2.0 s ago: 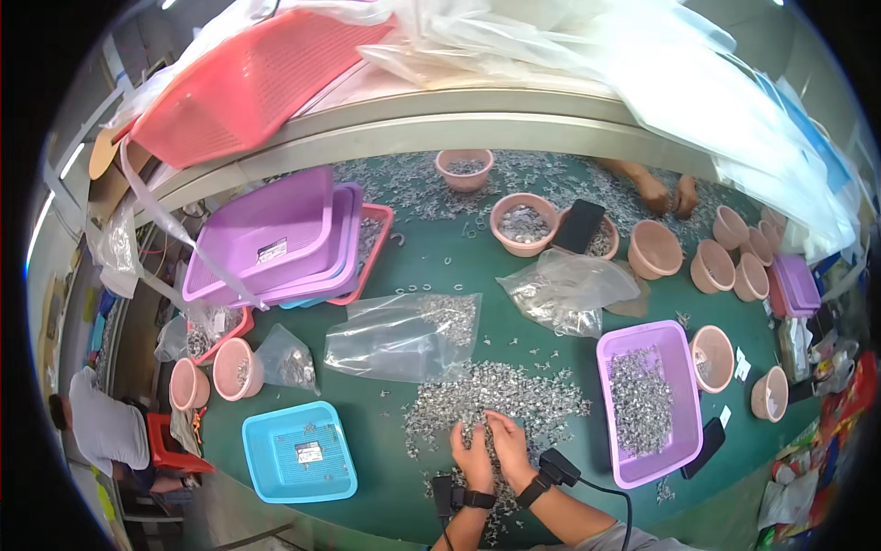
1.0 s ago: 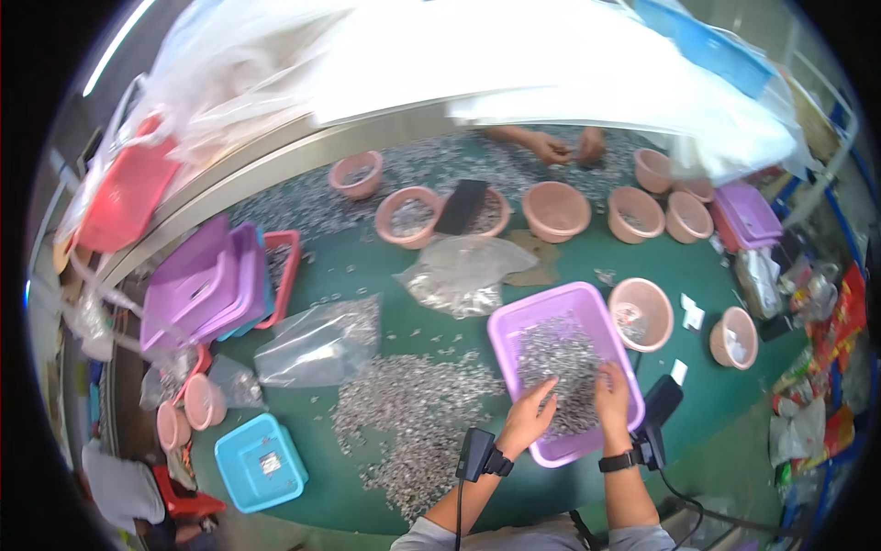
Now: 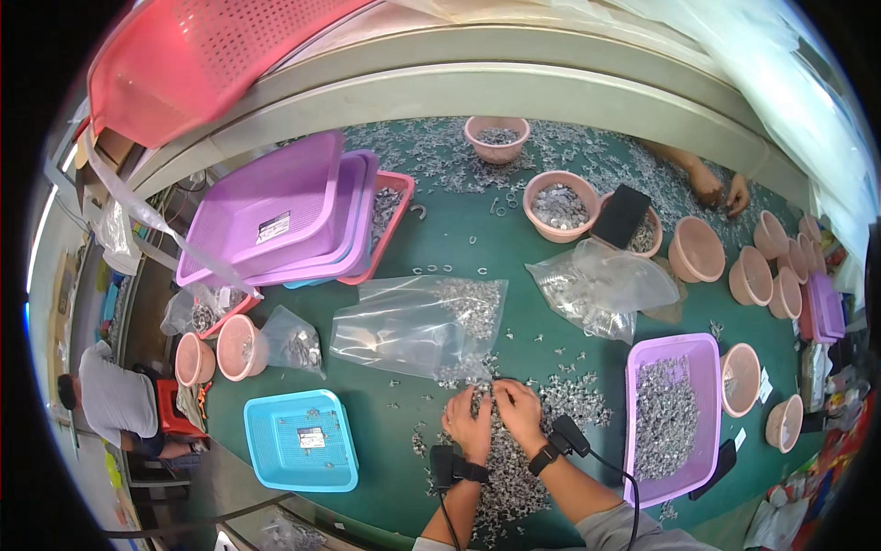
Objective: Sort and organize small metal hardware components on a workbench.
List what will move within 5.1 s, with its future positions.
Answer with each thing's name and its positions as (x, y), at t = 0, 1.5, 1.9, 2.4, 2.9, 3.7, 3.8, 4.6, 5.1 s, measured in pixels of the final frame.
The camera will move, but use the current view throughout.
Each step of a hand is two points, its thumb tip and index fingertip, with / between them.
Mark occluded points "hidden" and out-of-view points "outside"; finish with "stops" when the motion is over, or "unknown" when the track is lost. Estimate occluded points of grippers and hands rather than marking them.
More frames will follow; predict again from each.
heap of small metal parts: (491, 409) (532, 451) (508, 451) (510, 451) (517, 456) (531, 455) (538, 454) (519, 444) (516, 419)
left hand: (487, 399)/(471, 388) (492, 471)/(490, 461) (514, 538)/(484, 510) (513, 479)/(481, 462) (500, 474)/(472, 456) (542, 451)/(540, 445) (552, 451)/(550, 445) (471, 430)/(454, 414) (509, 420)/(487, 398)
right hand: (497, 389)/(499, 382) (574, 516)/(578, 493) (525, 522)/(518, 493) (521, 461)/(526, 443) (547, 458)/(548, 442) (552, 449)/(542, 438) (562, 447)/(551, 436) (559, 448)/(561, 432) (531, 412)/(538, 396)

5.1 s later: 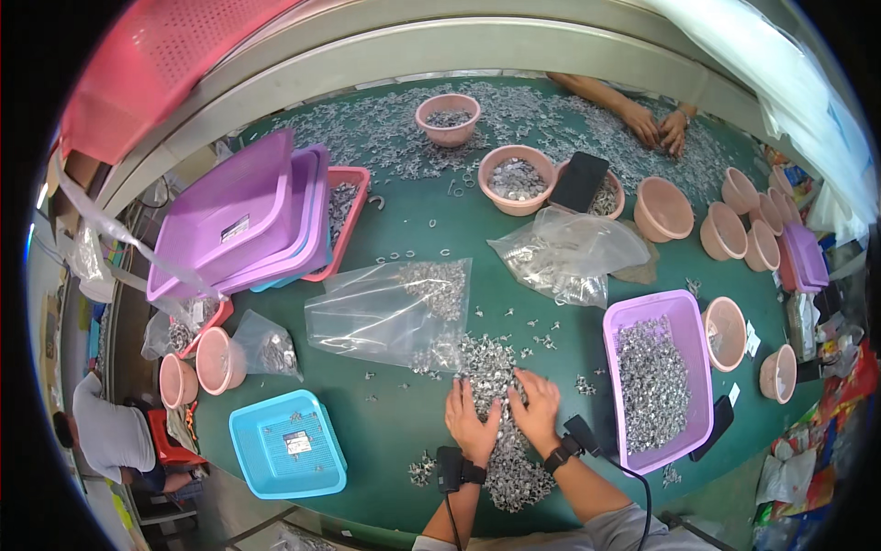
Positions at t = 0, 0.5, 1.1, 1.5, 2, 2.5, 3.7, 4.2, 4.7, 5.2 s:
heap of small metal parts: (498, 399) (515, 395) (648, 371) (513, 451) (500, 429) (598, 412) (537, 452) (656, 407) (502, 367) (496, 376)
left hand: (492, 401)/(466, 380) (515, 389)/(507, 378) (634, 358)/(630, 340) (448, 449)/(430, 434) (507, 435)/(493, 417) (595, 407)/(595, 399) (536, 454)/(538, 441) (664, 401)/(665, 387) (551, 378)/(547, 361) (431, 370)/(417, 352)
right hand: (513, 391)/(517, 374) (529, 384)/(521, 376) (670, 350)/(668, 345) (567, 413)/(569, 394) (510, 426)/(505, 417) (613, 405)/(605, 394) (545, 457)/(542, 444) (671, 405)/(665, 389) (644, 394)/(648, 375) (496, 343)/(494, 328)

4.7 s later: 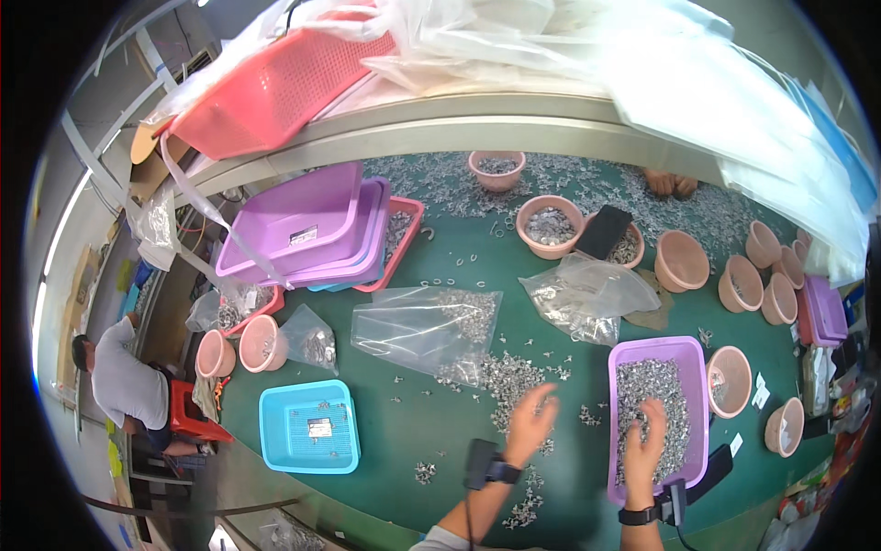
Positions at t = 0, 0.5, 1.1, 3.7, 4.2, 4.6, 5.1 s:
large clear plastic bag with metal parts: (431, 331) (431, 331) (423, 299) stops
heap of small metal parts: (512, 386) (507, 395) (482, 377) (505, 423) (521, 434) (526, 426) (549, 439)
left hand: (553, 401)/(553, 386) (452, 385)/(442, 367) (451, 323)/(452, 314) (487, 420)/(484, 412) (498, 421)/(496, 405) (526, 433)/(523, 415) (542, 423)/(549, 415)
right hand: (637, 426)/(641, 408) (512, 368)/(512, 355) (478, 303)/(468, 307) (529, 401)/(528, 394) (555, 415)/(553, 408) (537, 428)/(537, 418) (561, 423)/(551, 416)

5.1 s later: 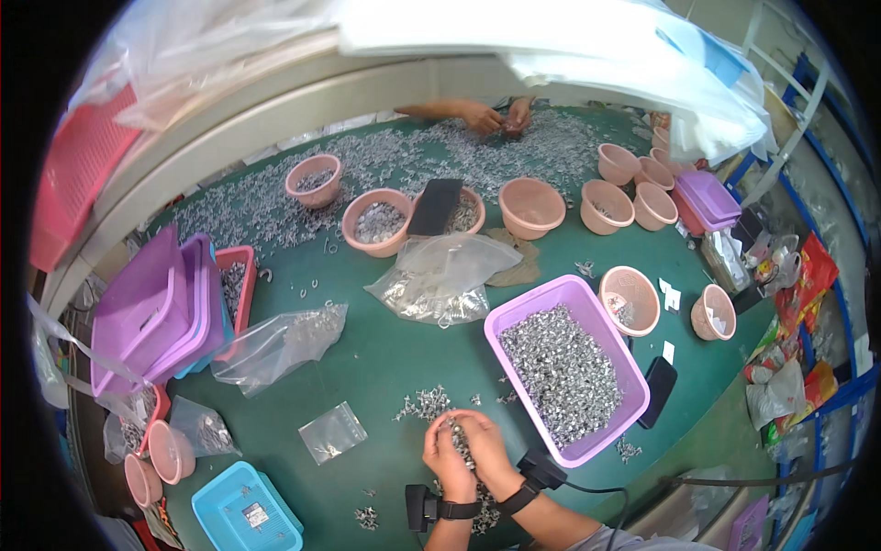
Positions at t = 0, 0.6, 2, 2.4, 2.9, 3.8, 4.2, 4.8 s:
heap of small metal parts: (458, 438) (424, 429) (424, 429) (448, 475) (462, 466) (453, 480) (442, 464) (445, 468)
left hand: (443, 425)/(447, 414) (461, 395)/(454, 381) (388, 512)/(372, 503) (408, 498)/(400, 487) (445, 479)/(440, 464) (450, 528)/(439, 487) (450, 479)/(429, 460) (438, 452)/(436, 440)
right hand: (464, 417)/(450, 414) (500, 396)/(495, 383) (459, 429)/(454, 415) (457, 435)/(450, 421) (483, 401)/(482, 384) (472, 512)/(470, 472) (446, 471)/(451, 445) (450, 449)/(437, 443)

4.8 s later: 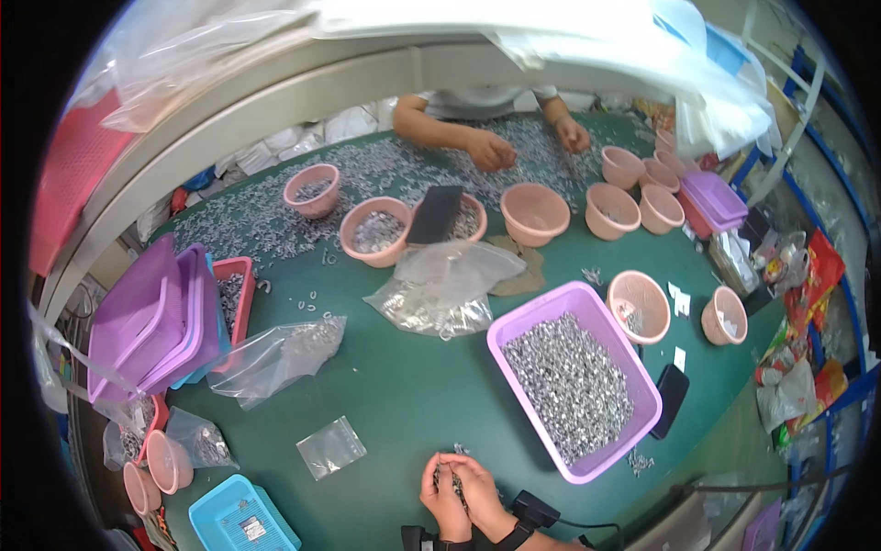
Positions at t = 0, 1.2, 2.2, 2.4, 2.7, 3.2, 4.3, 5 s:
heap of small metal parts: (452, 484) (568, 385) stops
left hand: (444, 467)/(442, 454) (483, 496)/(486, 485) (573, 439)/(581, 422) (534, 470)/(528, 453) (496, 528)/(478, 508) (480, 507)/(470, 509) (461, 510)/(453, 512) (543, 518)/(547, 513)
right hand: (457, 464)/(443, 458) (472, 377)/(470, 360) (583, 444)/(576, 426) (615, 443)/(613, 432) (495, 492)/(487, 480) (504, 501)/(501, 494) (504, 492)/(507, 481) (545, 490)/(524, 497)

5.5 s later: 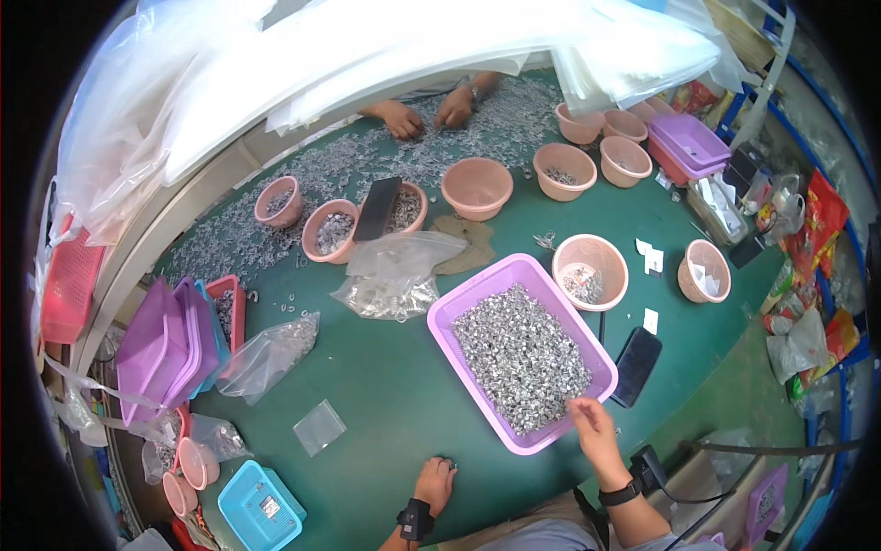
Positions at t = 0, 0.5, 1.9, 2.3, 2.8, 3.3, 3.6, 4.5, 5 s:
small cluster of metal clasps: (601, 430) (601, 430) (584, 453) (567, 459) (566, 461) (561, 466) (553, 473) hidden hidden
left hand: (454, 470)/(448, 461) (536, 484)/(534, 471) (570, 433)/(587, 439) (570, 440)/(579, 449) (567, 441)/(577, 451) (564, 447)/(574, 454) (552, 453)/(557, 463) (572, 441)/(566, 442) (57, 359)/(57, 351)
right hand: (572, 411)/(569, 405) (549, 472)/(535, 468) (585, 457)/(589, 443) (599, 444)/(598, 434) (588, 439)/(589, 428) (588, 454)/(587, 444) (574, 446)/(573, 433) (545, 425)/(526, 432) (534, 410)/(556, 425)

